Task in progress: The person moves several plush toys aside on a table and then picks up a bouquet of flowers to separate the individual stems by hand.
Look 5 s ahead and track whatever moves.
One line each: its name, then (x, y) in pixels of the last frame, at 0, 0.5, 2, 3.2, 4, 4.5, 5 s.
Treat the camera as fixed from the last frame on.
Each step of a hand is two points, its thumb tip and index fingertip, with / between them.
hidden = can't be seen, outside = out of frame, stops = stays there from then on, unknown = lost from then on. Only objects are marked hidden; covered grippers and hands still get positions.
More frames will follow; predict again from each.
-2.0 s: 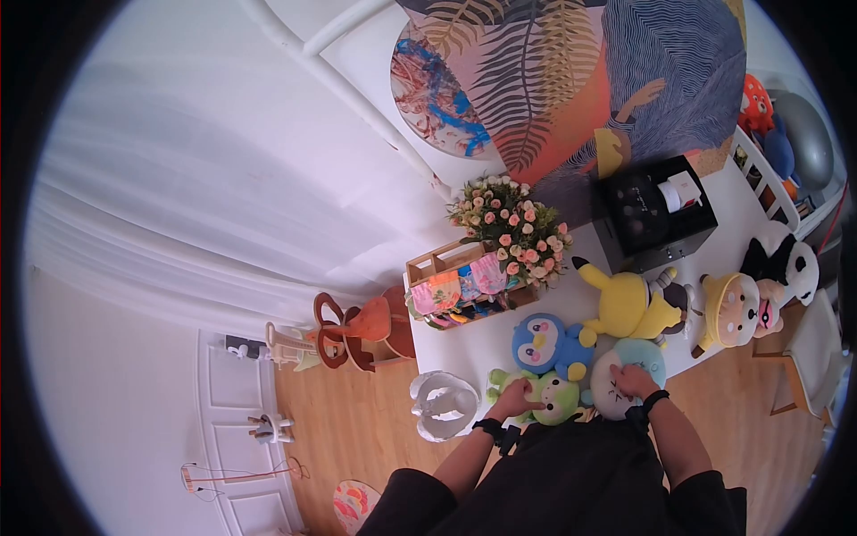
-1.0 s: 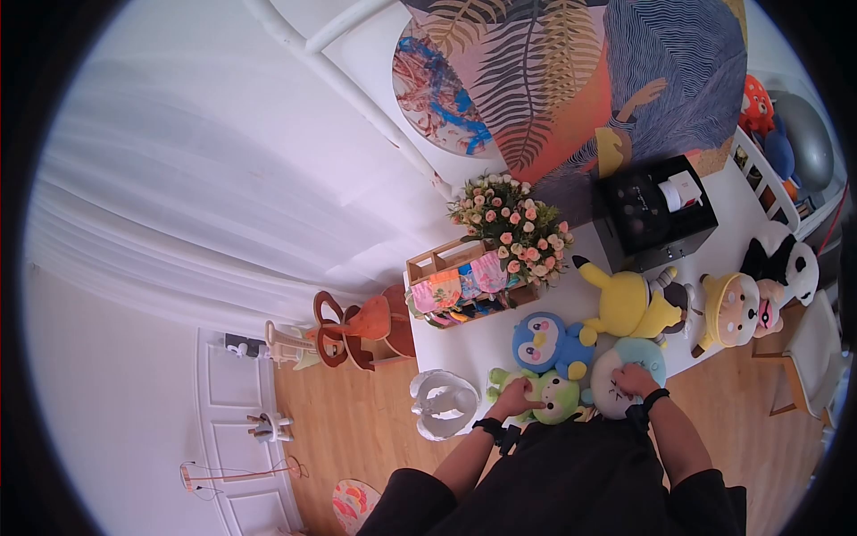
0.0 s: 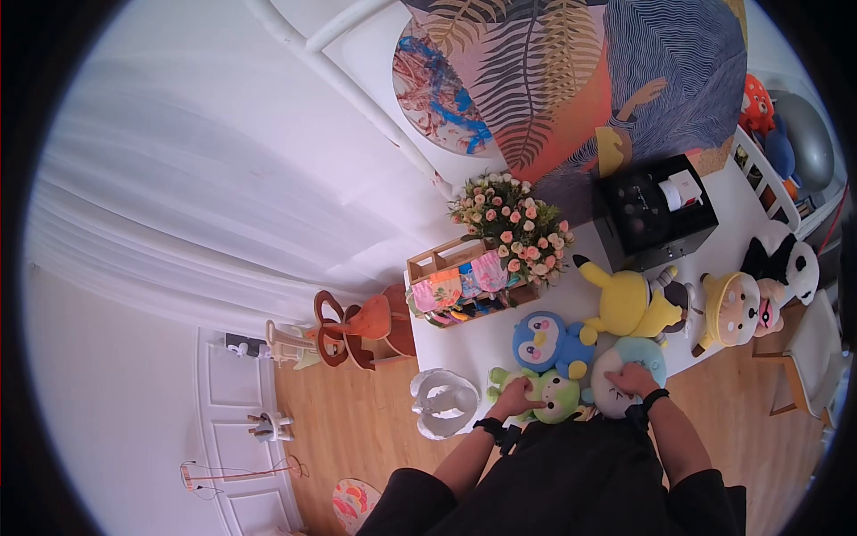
bouquet of pink and white flowers: (513, 225) (513, 225) (513, 225) (521, 241) (425, 218) (509, 321) (544, 330)
left hand: (543, 406)/(528, 389) (538, 394)/(527, 385) (415, 289)/(424, 297) (505, 267)/(500, 244) (459, 266)/(462, 250) (510, 349)/(504, 326) (532, 371)/(531, 353)
right hand: (613, 375)/(625, 393) (613, 377)/(625, 392) (616, 373)/(624, 380) (616, 375)/(624, 380) (617, 373)/(624, 379) (562, 386)/(565, 369) (573, 383)/(567, 364)

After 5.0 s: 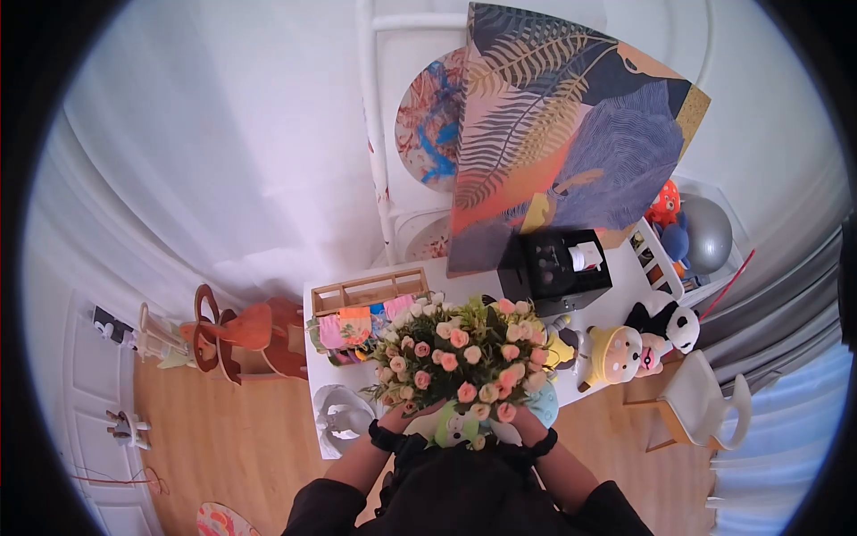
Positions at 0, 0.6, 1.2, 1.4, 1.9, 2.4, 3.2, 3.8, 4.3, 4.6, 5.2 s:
bouquet of pink and white flowers: (458, 355) (492, 363) (528, 368) (535, 370) (542, 363) (539, 338) (575, 341) (567, 344) (557, 348) (552, 352) (548, 356)
left hand: (447, 391)/(451, 373) (504, 404)/(501, 390) (564, 413)/(556, 400) (572, 414)/(563, 402) (578, 407)/(571, 401) (570, 386)/(564, 395) (575, 415)/(566, 385) (563, 402)/(554, 391) (554, 396)/(548, 401) (543, 392)/(538, 399) (538, 400)/(533, 405)
right hand: (472, 409)/(466, 393) (519, 404)/(519, 390) (572, 402)/(569, 407) (582, 402)/(576, 406) (595, 389)/(590, 396) (582, 389)/(576, 391) (584, 379)/(570, 378) (571, 396)/(564, 387) (563, 400)/(554, 387) (558, 405)/(547, 396) (556, 414)/(543, 400)

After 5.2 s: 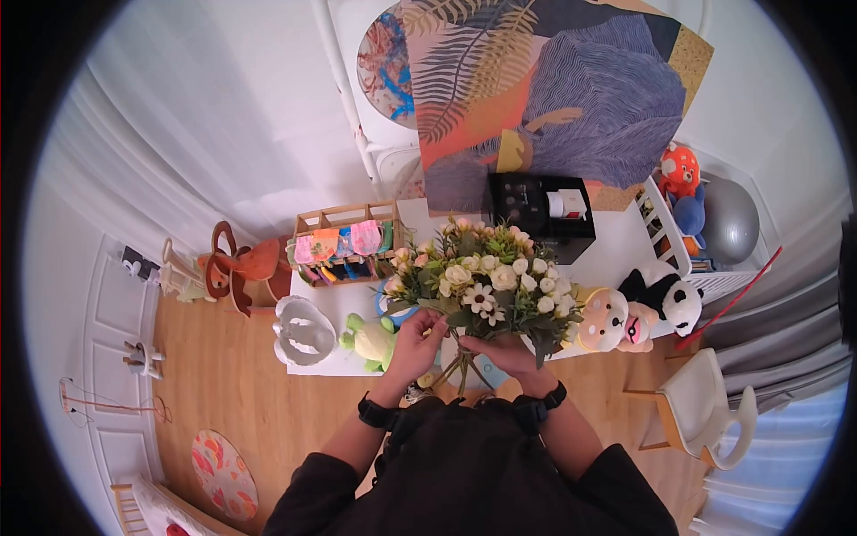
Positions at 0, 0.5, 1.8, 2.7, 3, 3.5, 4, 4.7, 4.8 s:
bouquet of pink and white flowers: (482, 284) (481, 283) (460, 268) (452, 250) (448, 252) (438, 253) (440, 269) (463, 275) (459, 267)
left hand: (445, 319)/(442, 326) (445, 330)/(443, 317) (445, 321)/(446, 307) (442, 303)/(452, 306) (440, 305)/(453, 306) (444, 319)/(453, 312) (438, 316)/(448, 317) (439, 326)/(447, 313) (439, 314)/(441, 304)
right hand: (462, 339)/(456, 323) (454, 337)/(456, 323) (471, 321)/(469, 308) (463, 306)/(468, 297) (458, 308)/(467, 295) (451, 308)/(463, 291) (463, 310)/(465, 298) (455, 338)/(458, 316) (454, 328)/(453, 308)

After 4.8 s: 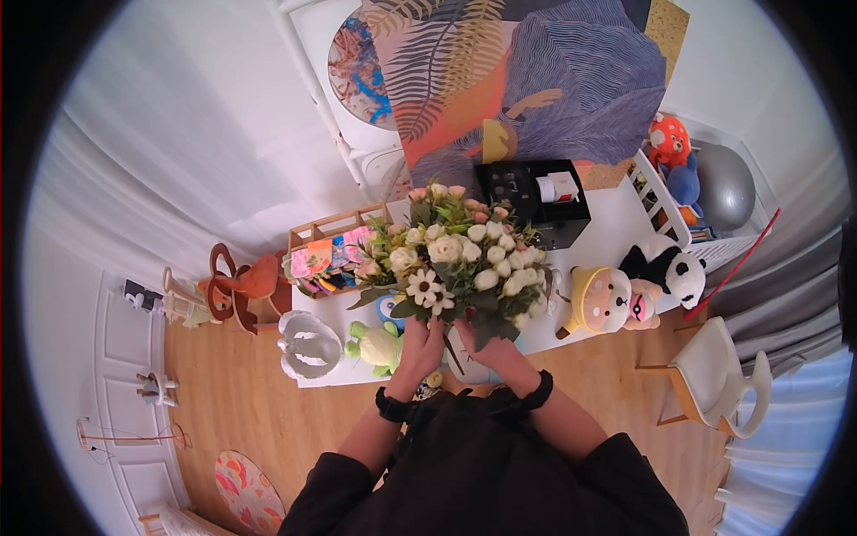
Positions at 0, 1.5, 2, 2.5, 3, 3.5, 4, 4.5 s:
bouquet of pink and white flowers: (453, 265) (457, 254) (458, 257) (436, 250) (425, 276) (401, 302) (401, 286) (400, 290)
small bunch of pink roses: hidden hidden hidden hidden hidden (587, 242) (566, 239) (515, 235)
left hand: (437, 315)/(438, 305) (436, 304)/(449, 302) (439, 316)/(458, 332) (423, 300)/(450, 329) (443, 322)/(445, 319) (432, 327)/(435, 328) (424, 321)/(433, 316) (437, 323)/(448, 320)
right hand: (454, 328)/(451, 308) (471, 323)/(471, 314) (469, 300)/(467, 303) (449, 315)/(457, 312) (448, 316)/(461, 309) (517, 263)/(519, 280) (515, 280)/(509, 282) (469, 308)/(463, 298)

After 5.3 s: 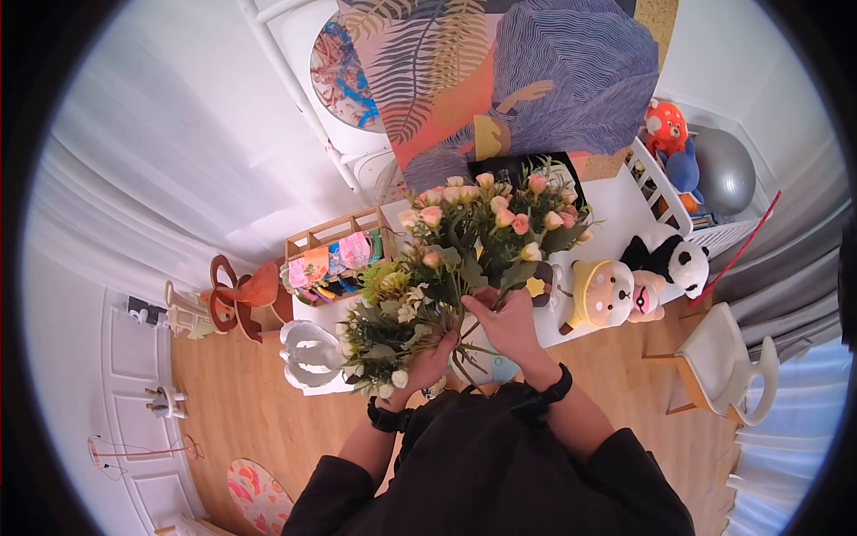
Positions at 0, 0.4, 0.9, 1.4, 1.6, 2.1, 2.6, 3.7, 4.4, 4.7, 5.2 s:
bouquet of pink and white flowers: (399, 306) (388, 304) (386, 329) (398, 313) (392, 307) (385, 304) (394, 310) (391, 304) (367, 268) (418, 260) (427, 266)
small bunch of pink roses: (520, 230) (511, 243) (483, 255) (580, 203) (553, 223) (495, 246) (503, 241) (509, 242) (545, 243) (514, 242) (524, 244)
left hand: (452, 333)/(456, 320) (443, 321)/(450, 315) (443, 325)/(450, 319) (439, 337)/(443, 342) (428, 329)/(439, 337) (435, 325)/(451, 333) (451, 335)/(468, 336) (451, 324)/(466, 327) (411, 303)/(408, 306) (434, 313)/(419, 300) (447, 336)/(443, 321)
right hand: (469, 299)/(473, 303) (464, 306)/(469, 305) (451, 323)/(458, 315) (516, 274)/(534, 281) (513, 285)/(520, 285) (462, 310)/(463, 304) (459, 312)/(465, 310) (460, 312)/(469, 318) (499, 287)/(513, 293) (442, 314)/(449, 300) (458, 302)/(465, 302)

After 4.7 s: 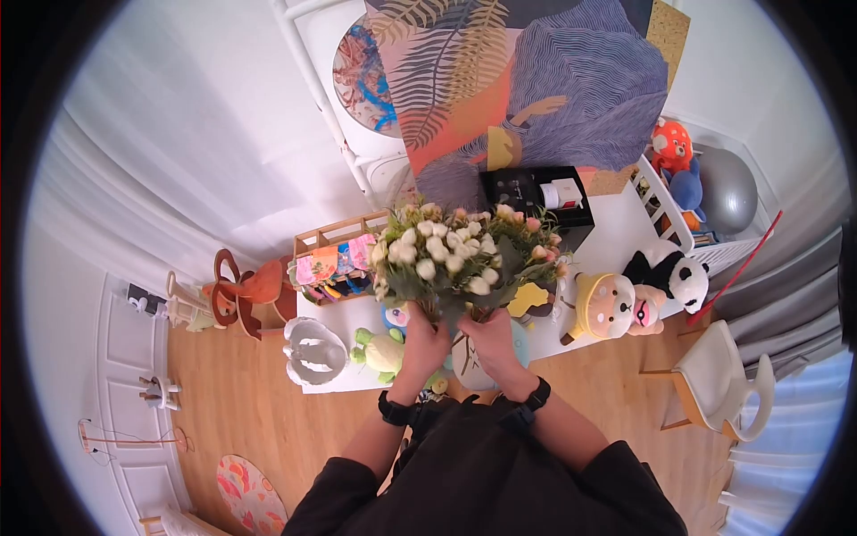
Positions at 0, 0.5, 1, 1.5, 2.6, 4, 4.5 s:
bouquet of pink and white flowers: (431, 261) (440, 268) (440, 278) (371, 269) (451, 265) (474, 269) (485, 256)
small bunch of pink roses: (525, 248) (535, 250) (533, 250) (546, 264) hidden hidden hidden
left hand: (444, 313)/(430, 300) (456, 336)/(452, 322) (460, 334)/(457, 319) (421, 312)/(407, 290) (444, 325)/(444, 310) (449, 318)/(455, 307) (465, 332)/(464, 323)
right hand: (452, 315)/(459, 302) (469, 303)/(475, 304) (462, 316)/(470, 312) (504, 297)/(516, 308) (447, 315)/(450, 305) (462, 313)/(463, 308) (477, 296)/(479, 293)

